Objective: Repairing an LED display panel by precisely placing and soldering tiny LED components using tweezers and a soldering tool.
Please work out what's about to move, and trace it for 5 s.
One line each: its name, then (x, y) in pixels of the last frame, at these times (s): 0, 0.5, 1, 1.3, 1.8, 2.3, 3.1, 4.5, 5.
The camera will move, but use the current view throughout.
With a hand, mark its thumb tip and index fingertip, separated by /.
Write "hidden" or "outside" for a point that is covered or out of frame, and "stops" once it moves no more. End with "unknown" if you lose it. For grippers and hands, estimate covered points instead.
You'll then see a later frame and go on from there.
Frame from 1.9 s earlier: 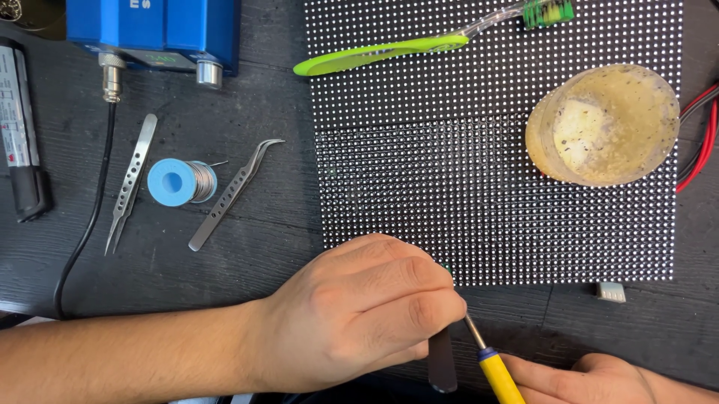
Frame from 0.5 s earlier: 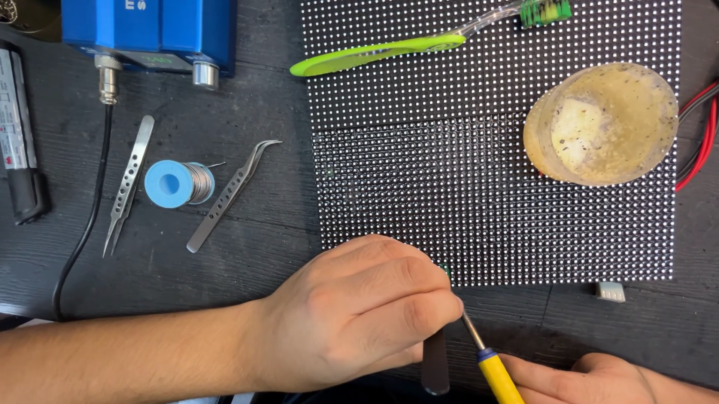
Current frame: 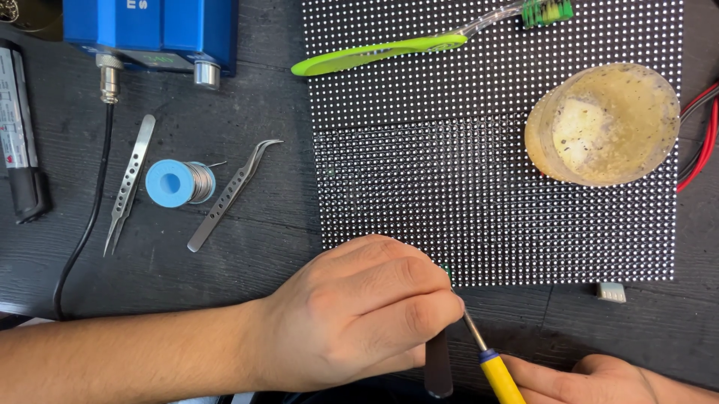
yellow and blue soldering iron: (501, 379) (500, 380) (499, 380) (500, 380) (499, 380) (499, 380) (501, 380) outside outside
black tweezers: (437, 355) (435, 352) (436, 352) (437, 353) (434, 355) (437, 356) (441, 357) hidden outside
right hand: (548, 366)/(490, 365) (545, 359)/(490, 368) (544, 364)/(488, 367) (543, 363)/(487, 365) (544, 362)/(486, 364) (543, 365)/(489, 367) (540, 358)/(484, 365) outside outside

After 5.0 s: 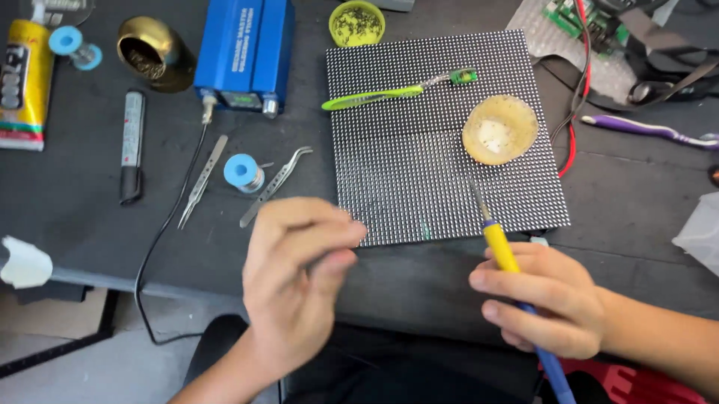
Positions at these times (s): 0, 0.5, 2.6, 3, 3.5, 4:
yellow and blue soldering iron: (504, 256) (489, 282) (492, 366) stops
black tweezers: (318, 260) (395, 157) (406, 217) stops
left hand: (353, 264)/(364, 242) (405, 170)/(416, 162) (409, 197)/(416, 194) stops
right hand: (514, 341)/(493, 309) (489, 339)/(479, 305) (530, 357)/(489, 362) stops

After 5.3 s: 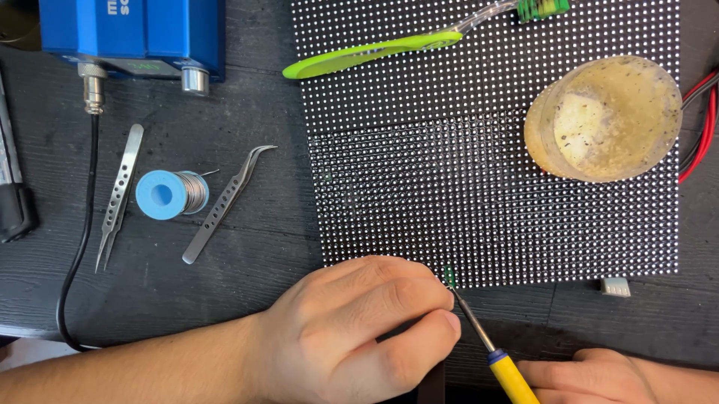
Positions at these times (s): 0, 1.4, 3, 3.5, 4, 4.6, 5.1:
yellow and blue soldering iron: (512, 380) (529, 403) outside (462, 360) outside (174, 222) (138, 87)
black tweezers: (431, 385) outside hidden outside outside hidden hidden
green toothbrush: (428, 40) (428, 40) (428, 40) (428, 40) (428, 40) (428, 40) (360, 197)
plastic cup of yellow flux: (603, 118) (603, 118) (603, 118) (603, 118) (603, 118) (603, 118) (707, 154)
left hand: (436, 320)/(448, 327) (427, 397)/(434, 373) unknown
right hand: (559, 379)/(521, 379) outside outside (464, 381)/outside outside outside outside

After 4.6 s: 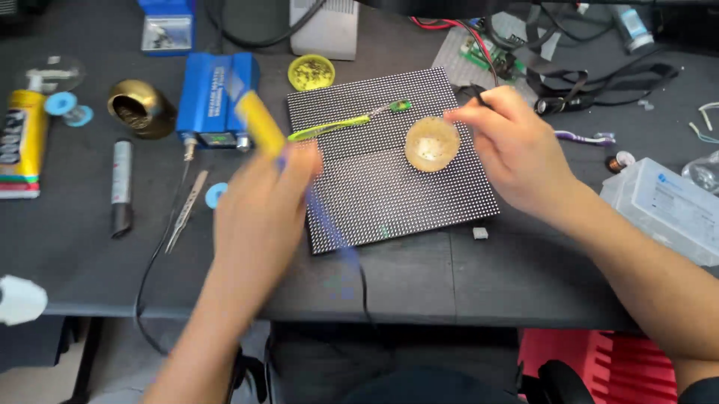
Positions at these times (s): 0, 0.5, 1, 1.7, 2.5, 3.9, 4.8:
yellow and blue soldering iron: (270, 137) (265, 104) (241, 214) (243, 222) (226, 197) (472, 308) (498, 279)
black tweezers: (481, 101) hidden hidden (559, 221) (559, 183) hidden hidden
green toothbrush: (352, 121) (319, 116) (251, 189) stops
plastic cup of yellow flux: (431, 144) (465, 143) (533, 177) (534, 167) stops
square LED display panel: (388, 154) (388, 154) (388, 154) (394, 144) (399, 131) (390, 163) (390, 163)
left hand: (309, 185)/(314, 172) (294, 157)/(291, 152) (311, 247)/(278, 254) (338, 250)/(294, 256) (326, 225)/(283, 233) (449, 374)/(445, 365) (419, 294)/(433, 277)
right hand: (478, 132)/(451, 118) (456, 174)/(470, 97) (530, 209)/(535, 168) (516, 212)/(519, 183) (514, 174)/(527, 152) (448, 349)/(452, 307) (450, 318)/(462, 272)

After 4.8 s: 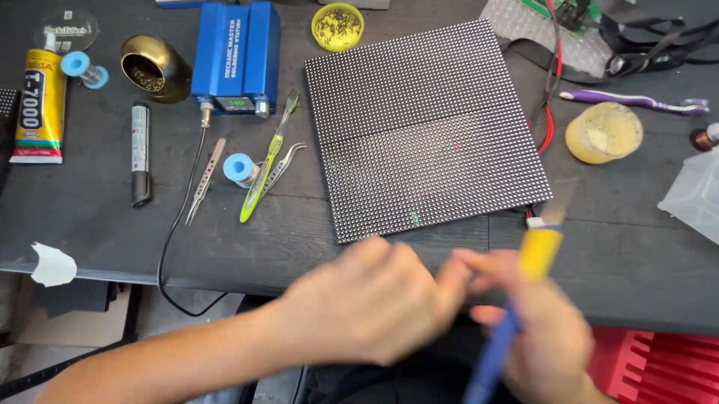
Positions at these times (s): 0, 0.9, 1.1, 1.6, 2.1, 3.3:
yellow and blue soldering iron: (532, 265) (448, 244) (449, 254) (445, 260) (439, 253) (436, 254)
black tweezers: hidden (355, 200) (368, 206) (371, 208) stops
left hand: (436, 282)/(453, 263) (385, 199)/(385, 182) (386, 203)/(389, 188) (383, 191)/(390, 191) (388, 194)/(389, 189) (388, 197)/(390, 189)
right hand: (471, 303)/(490, 254) (460, 277)/(467, 259) (469, 297)/(461, 274) (461, 288)/(443, 269) (442, 279)/(434, 262) (440, 282)/(432, 262)

